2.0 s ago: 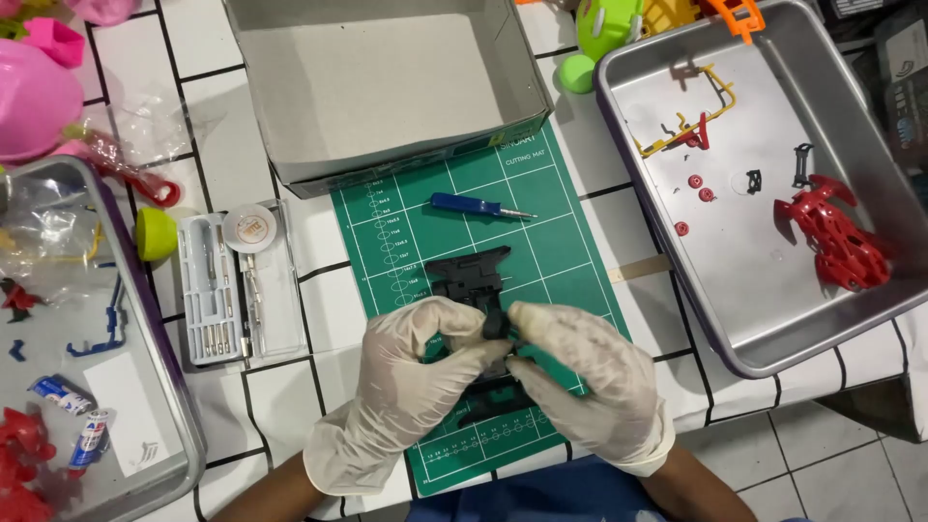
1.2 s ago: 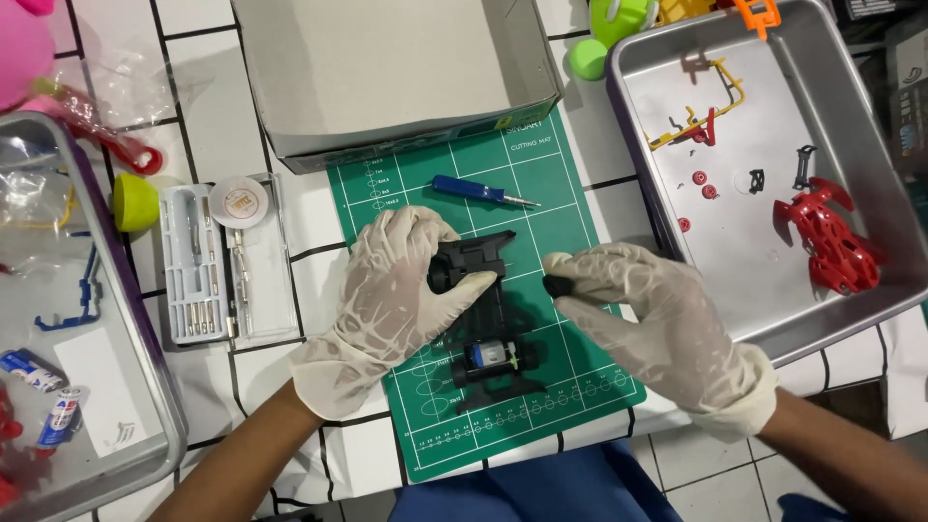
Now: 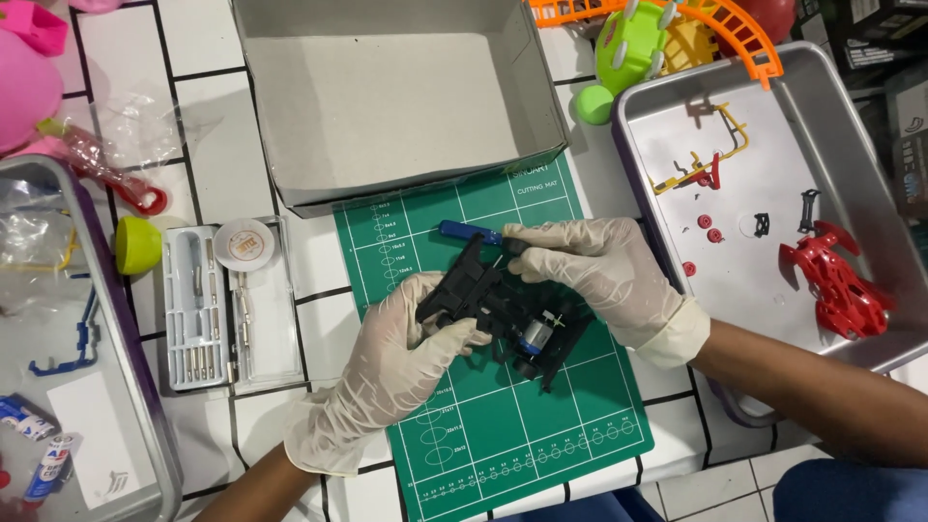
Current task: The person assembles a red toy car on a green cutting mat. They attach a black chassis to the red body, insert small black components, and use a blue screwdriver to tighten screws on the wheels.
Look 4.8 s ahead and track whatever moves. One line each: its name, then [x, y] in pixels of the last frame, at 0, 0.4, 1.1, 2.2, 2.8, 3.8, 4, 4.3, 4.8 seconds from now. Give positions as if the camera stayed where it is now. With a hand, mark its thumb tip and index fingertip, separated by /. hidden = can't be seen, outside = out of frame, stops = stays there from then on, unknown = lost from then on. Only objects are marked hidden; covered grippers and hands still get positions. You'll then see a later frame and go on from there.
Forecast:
black toy car chassis: [505, 312] [504, 318] [498, 321] [455, 287] [452, 281] [507, 313] [509, 322] [512, 335] [507, 331]
red toy car body: [837, 284] [837, 284] [837, 284] [837, 284] [837, 284] [832, 271] [826, 267] [836, 272] [764, 295]
small black wheel: [515, 246] [505, 250] [501, 252] hidden hidden [461, 276] [463, 287] [468, 298] [463, 296]
left hand: [472, 325]/[467, 288] [476, 320]/[469, 311] [469, 318]/[463, 306] [454, 302]/[444, 304] [452, 297]/[446, 299] [467, 365]/[457, 259] [469, 375]/[463, 277] [475, 403]/[472, 283] [455, 400]/[447, 280]
right hand: [526, 257]/[512, 231] [510, 261]/[505, 236] [499, 266]/[501, 240] [440, 324]/[455, 223] [435, 317]/[454, 215] [817, 315]/[843, 251] [820, 307]/[839, 256] [837, 313]/[857, 246] [756, 313]/[781, 252]

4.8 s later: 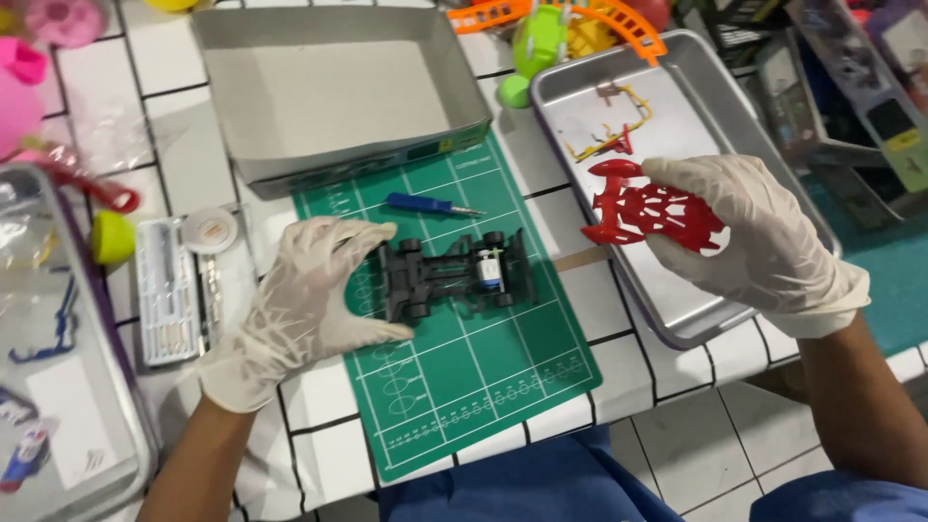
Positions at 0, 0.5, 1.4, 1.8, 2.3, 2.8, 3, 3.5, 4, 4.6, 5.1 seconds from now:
black toy car chassis: [452, 274] [392, 286] [396, 285] [463, 281] [486, 272] [487, 279] [497, 256] [502, 288] [498, 292] [490, 267] [490, 273]
red toy car body: [655, 210] [436, 280] [442, 279] [460, 272] [470, 277] [463, 286] [480, 281] [493, 310] [491, 310] [483, 297] [482, 301]
left hand: [413, 344]/[394, 231] [413, 362]/[390, 236] [422, 348]/[390, 241] [447, 350]/[430, 231] [472, 328]/[467, 245] [483, 315]/[465, 259] [500, 314]/[470, 254] [501, 321]/[486, 270] [501, 323]/[486, 261] [510, 298]/[496, 260] [517, 305]/[482, 272]
right hand: [654, 228]/[654, 165] [449, 290]/[413, 265] [454, 297]/[425, 271] [538, 256]/[499, 239] [523, 298]/[506, 273] [561, 314]/[574, 255] [518, 292]/[527, 247] [515, 313]/[508, 265] [502, 317]/[499, 264] [497, 269]/[494, 250] [495, 282]/[490, 260]

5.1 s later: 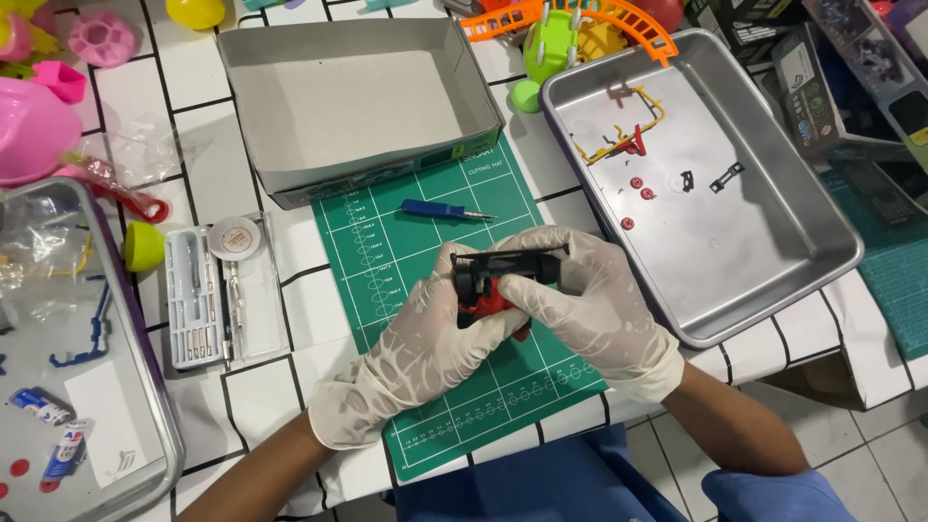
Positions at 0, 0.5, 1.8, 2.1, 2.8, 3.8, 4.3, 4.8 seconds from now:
black toy car chassis: [500, 276] [482, 271] [473, 284] [480, 293] [514, 307] [513, 308] [514, 320] [512, 324]
red toy car body: [493, 303] [488, 300] [479, 307] [483, 317] [511, 341] [521, 334] [520, 343] [514, 347]
left hand: [528, 307]/[493, 275] [506, 283]/[488, 253] [497, 324]/[490, 263] [504, 335]/[488, 273] [536, 335]/[518, 279] [536, 338]/[510, 271] [543, 342]/[521, 287] [513, 346]/[509, 290]
right hand: [505, 284]/[501, 262] [552, 242]/[536, 208] [674, 192]/[678, 185] [692, 207]/[680, 191] [541, 318]/[543, 316] [553, 323]/[574, 237] [545, 357]/[530, 260] [530, 348]/[551, 267]

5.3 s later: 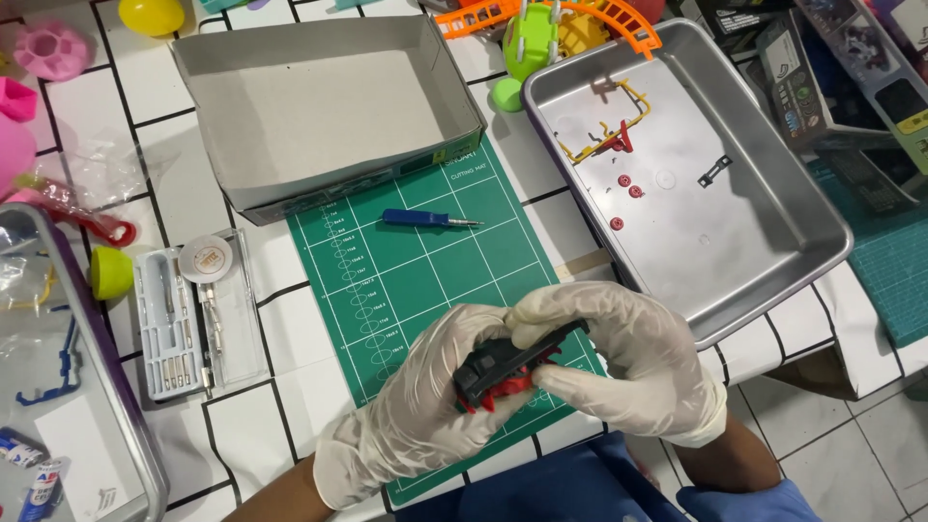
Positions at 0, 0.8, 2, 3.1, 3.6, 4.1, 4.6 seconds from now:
black toy car chassis: [510, 360] [448, 286] [438, 300] [444, 307] [430, 298] [422, 299] [413, 324]
red toy car body: [505, 389] [445, 309] [440, 319] [447, 335] [440, 315] [433, 311] [453, 274]
small black clip: hidden hidden hidden [462, 235] [496, 249] hidden hidden
black bar-shaped bracket: [713, 170] [717, 171] [717, 189] stops
left hand: [535, 384]/[531, 379] [450, 277]/[451, 261] [389, 269]/[446, 244] [463, 326]/[453, 258] [382, 253]/[443, 235] [373, 260]/[416, 236] [366, 262]/[417, 247]
right hand: [540, 374]/[544, 311] [739, 182]/[730, 157] [467, 332]/[465, 254] [457, 227]/[453, 227] [510, 259]/[492, 245] [423, 337]/[408, 248] [455, 287]/[450, 193]

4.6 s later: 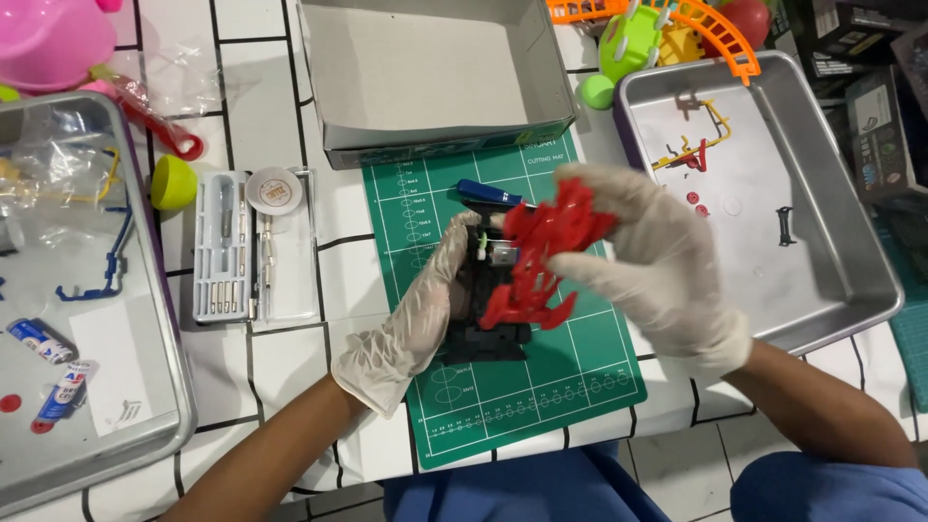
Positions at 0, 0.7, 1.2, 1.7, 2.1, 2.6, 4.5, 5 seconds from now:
black toy car chassis: [490, 297] [503, 280] [498, 283] [498, 282] [498, 281] [504, 276] [526, 290] [516, 302]
red toy car body: [544, 255] [757, 271] [757, 271] [757, 271] [757, 271] [757, 271] [766, 177] [541, 268]
small black wheel: hidden [541, 322] [530, 326] hidden hidden hidden [562, 327] hidden
black bar-shaped bracket: [784, 226] [787, 217] [784, 218] [493, 287] [479, 293] [500, 277] hidden hidden
left hand: [460, 225]/[506, 222] [458, 214]/[512, 217] [463, 221]/[516, 214] [459, 251]/[470, 216] [460, 250]/[471, 217] [515, 299]/[503, 220] [498, 274]/[481, 228] [497, 258]/[515, 228]
right hand: [562, 266]/[575, 172] [806, 216]/[805, 219] [789, 215]/[782, 207] [519, 300]/[506, 286] [495, 314]/[489, 292] [518, 285]/[516, 262] [871, 209]/[858, 134] [579, 251]/[545, 187]

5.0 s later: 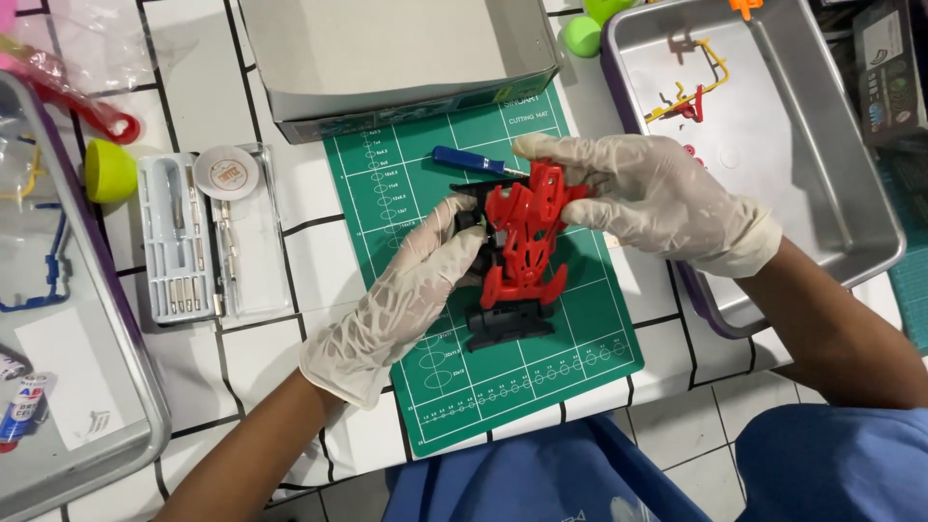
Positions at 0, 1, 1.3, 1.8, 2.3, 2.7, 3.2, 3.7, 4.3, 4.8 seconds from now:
black toy car chassis: [505, 276] [496, 258] [499, 260] [503, 260] [505, 265] stops
red toy car body: [531, 236] [498, 285] [502, 285] [508, 287] [509, 292] [503, 286] [503, 286] [508, 288] stops
left hand: [480, 229]/[500, 193] [449, 234]/[455, 200] [454, 234]/[459, 200] [458, 232]/[481, 204] [455, 235]/[467, 204] [456, 228]/[479, 201] [461, 230]/[485, 202] [459, 235]/[460, 200] [462, 230]/[488, 208] [461, 226]/[457, 203]
right hand: [571, 216]/[530, 145] [524, 263]/[493, 207] [528, 269]/[494, 216] [532, 266]/[495, 220] [538, 260]/[495, 218] [531, 259]/[494, 212] [608, 195]/[522, 216] [528, 257]/[495, 211] stops

